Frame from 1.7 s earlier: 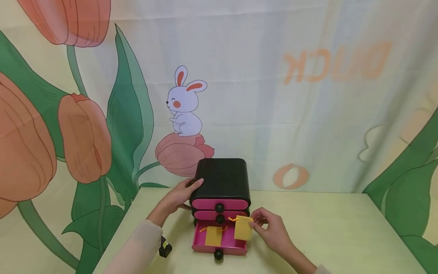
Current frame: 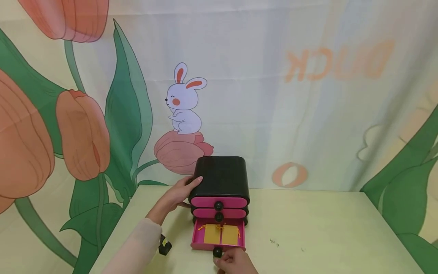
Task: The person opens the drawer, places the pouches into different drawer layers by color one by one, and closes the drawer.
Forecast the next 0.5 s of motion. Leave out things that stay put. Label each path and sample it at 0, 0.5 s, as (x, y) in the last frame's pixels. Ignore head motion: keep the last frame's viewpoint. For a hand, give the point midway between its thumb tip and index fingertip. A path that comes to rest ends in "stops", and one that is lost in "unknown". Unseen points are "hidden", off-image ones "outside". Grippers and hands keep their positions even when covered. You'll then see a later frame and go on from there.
pink drawer with black knob: (218, 238) (219, 228)
right hand: (217, 253) (218, 235)

